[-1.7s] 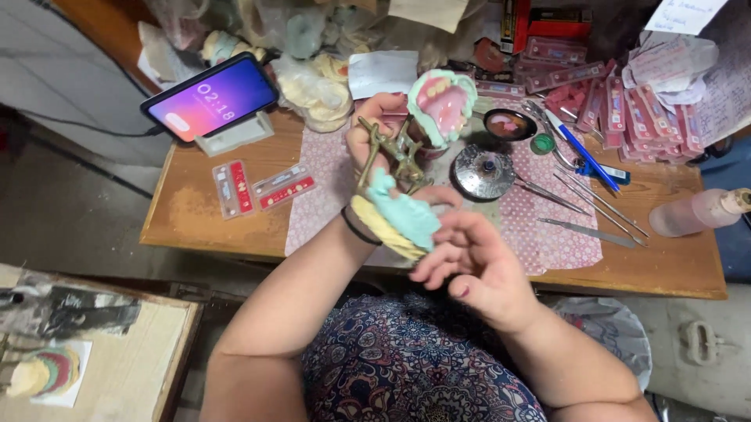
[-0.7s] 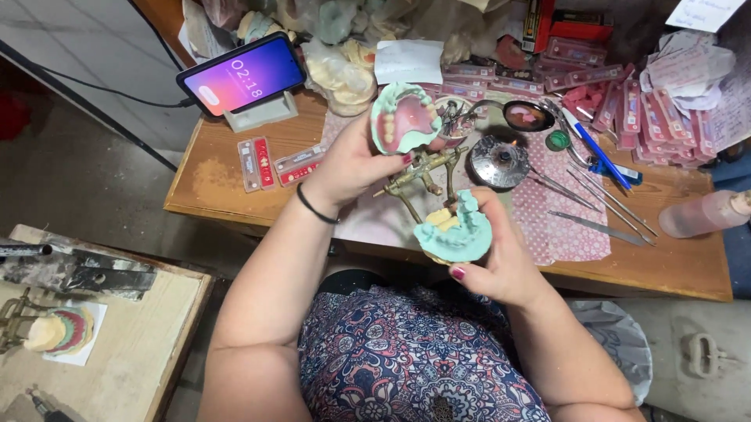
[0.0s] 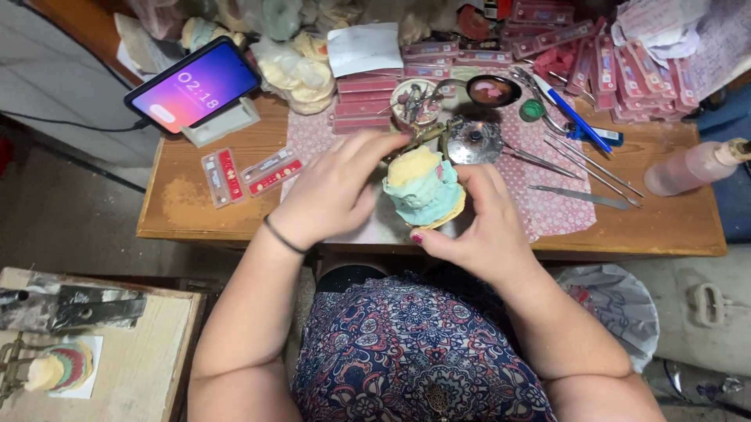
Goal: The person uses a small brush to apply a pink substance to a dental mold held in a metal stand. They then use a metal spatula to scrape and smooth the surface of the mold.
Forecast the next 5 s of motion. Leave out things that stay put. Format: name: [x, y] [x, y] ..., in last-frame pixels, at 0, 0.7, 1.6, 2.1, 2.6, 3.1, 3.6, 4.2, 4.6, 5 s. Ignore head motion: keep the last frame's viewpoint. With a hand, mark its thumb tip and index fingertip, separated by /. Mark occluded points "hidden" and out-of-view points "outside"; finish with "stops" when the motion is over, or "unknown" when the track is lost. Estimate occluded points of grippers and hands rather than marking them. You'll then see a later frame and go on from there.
brass articulator with dental casts: [422, 182] [402, 180] [405, 185] [401, 182] stops
long metal wax spatula: [602, 169] hidden [618, 176] [515, 195] [498, 179] [486, 180] [490, 176] [488, 184] [486, 178] [482, 188]
left hand: [372, 191]/[406, 142] [406, 228]/[383, 151] [404, 232]/[395, 155] [395, 229]/[388, 152] stops
right hand: [413, 234]/[446, 178] [553, 162]/[551, 152] [631, 190]/[604, 161] [456, 186]/[476, 178] [441, 174]/[467, 174] [431, 176]/[456, 176] [435, 175]/[460, 174] [432, 176]/[455, 180] [429, 171]/[454, 173] [426, 176]/[448, 180]

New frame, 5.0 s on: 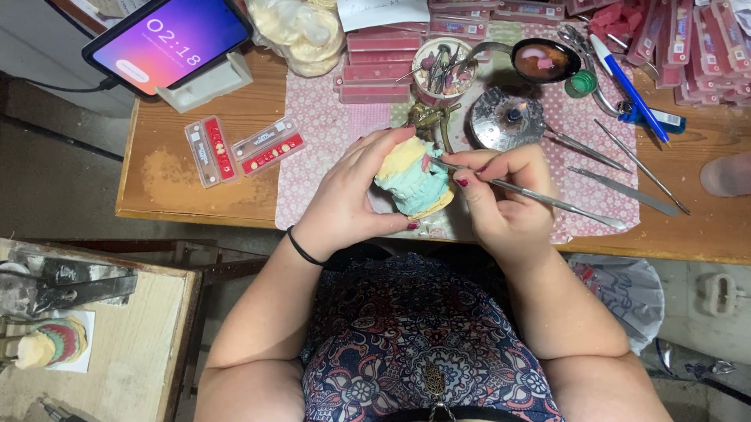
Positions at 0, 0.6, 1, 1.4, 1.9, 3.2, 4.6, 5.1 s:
long metal wax spatula: [528, 193] [545, 164] [545, 143] [546, 134] [545, 131] [547, 163] [539, 177] [544, 173]
right hand: [456, 170]/[483, 177] [473, 153]/[502, 155] [465, 150]/[490, 145] [470, 142]/[494, 137] [467, 140]/[492, 135] [468, 163]/[499, 161] [462, 168]/[494, 167] [462, 168]/[493, 170]

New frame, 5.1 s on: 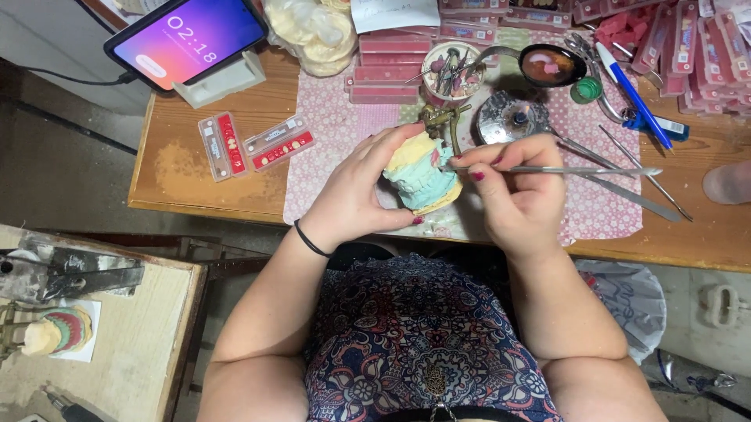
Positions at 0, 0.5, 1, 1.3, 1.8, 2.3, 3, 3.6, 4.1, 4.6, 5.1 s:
brass articulator with dental casts: [424, 166] [426, 167] [441, 167] [439, 165] [444, 169] stops
long metal wax spatula: [549, 170] [724, 42] [736, 37] [645, 165] [556, 214] [544, 216] [554, 208] [543, 223] [559, 201] [550, 209] [563, 193]
left hand: [416, 217]/[420, 125] [426, 213]/[420, 123] [438, 221]/[435, 117] [436, 209]/[432, 119] [449, 211]/[437, 119] [448, 213]/[434, 120] stops
right hand: [469, 164]/[499, 167] [636, 50]/[660, 40] [671, 37]/[707, 30] [556, 155]/[583, 158] [487, 183]/[511, 188] [479, 181]/[499, 188] [483, 176]/[504, 183] [478, 183]/[491, 192] [487, 169]/[508, 178] [477, 176]/[496, 183] [483, 165]/[503, 173]

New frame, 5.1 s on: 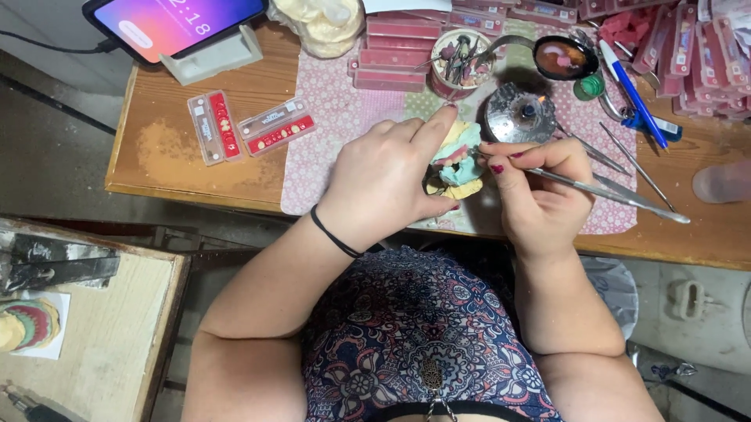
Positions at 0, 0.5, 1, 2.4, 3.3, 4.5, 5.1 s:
long metal wax spatula: [581, 186] [586, 182] [556, 222] [551, 227] [557, 221] [548, 199] [716, 68]
right hand: [500, 156]/[519, 164] [502, 155]/[528, 162] [484, 175]/[509, 188] [479, 177]/[500, 189] [484, 176]/[503, 185] [465, 171]/[483, 178] [637, 49]/[682, 51]

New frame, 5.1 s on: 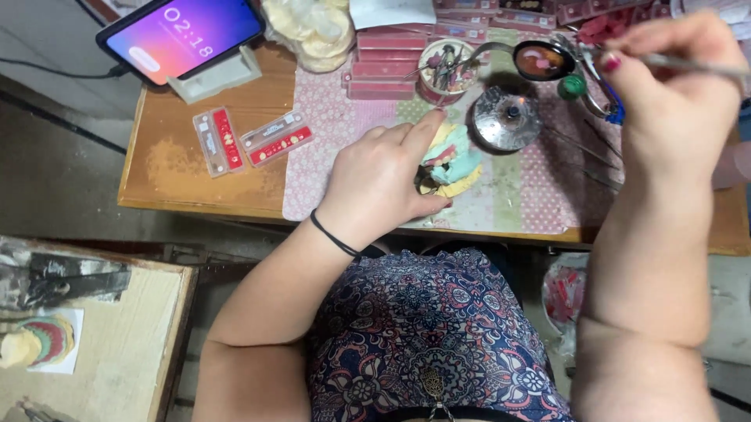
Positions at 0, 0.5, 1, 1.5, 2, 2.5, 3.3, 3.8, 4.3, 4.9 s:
brass articulator with dental casts: [449, 162] [448, 161] [441, 162] [420, 166] [426, 169] [439, 204] [452, 216] [453, 219] [451, 212] [443, 203]
long metal wax spatula: [669, 62] [654, 15] [634, 143] [596, 146] [587, 146] stops
plastic bottle alcohol torch: [732, 164] [732, 164] [732, 164] [732, 164] outside [671, 256] [545, 253] [552, 240] [554, 222] [550, 205]
left hand: [444, 206]/[437, 114] [443, 206]/[436, 115] [417, 189]/[438, 115] [398, 167]/[418, 123] [420, 138]/[414, 103] [454, 163]/[466, 138] [461, 181]/[483, 146] [466, 180]/[474, 152] [466, 180]/[470, 148] [457, 175]/[457, 141]
right hand: [603, 49]/[643, 49] [607, 23]/[583, 39] [663, 133]/[663, 119] [623, 151]/[620, 141] [704, 157]/outside [534, 215]/[598, 174] [469, 228]/[514, 176] [473, 221]/[520, 178] [482, 212]/[528, 174] [490, 207]/[531, 161]

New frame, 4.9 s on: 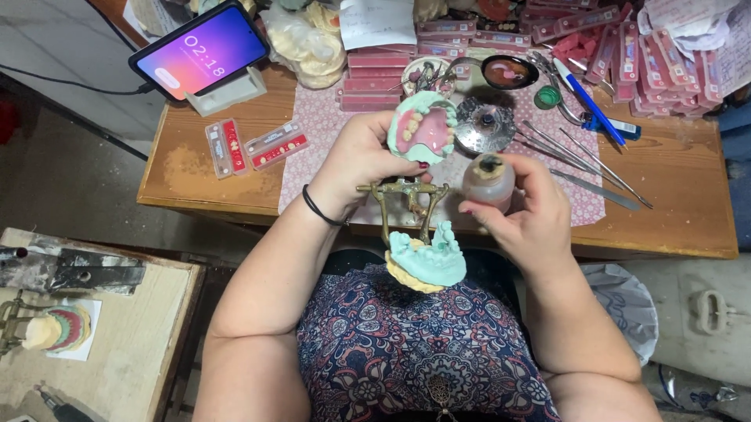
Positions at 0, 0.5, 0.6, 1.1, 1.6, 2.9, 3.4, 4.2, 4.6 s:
brass articulator with dental casts: [417, 197] [394, 207] [395, 207] [398, 209] [412, 199] [418, 189] [416, 197] stops
plastic bottle alcohol torch: [488, 183] [477, 179] [474, 179] [480, 185] [711, 157] [673, 156] stops
short metal wax carver: [555, 154] [555, 154] [555, 154] [555, 154] [555, 154] [545, 139] stops
left hand: [428, 170]/[428, 140] [421, 184]/[425, 142] [426, 187]/[429, 143] [423, 191]/[434, 147] [421, 166]/[416, 141] [426, 164]/[427, 129] [427, 174]/[428, 141] stops
right hand: [461, 201]/[496, 158] [453, 211]/[474, 152] [452, 214]/[471, 157] [457, 219]/[476, 163] [685, 159]/[727, 145] [529, 131]/[532, 117] [539, 128]/[530, 128] stops

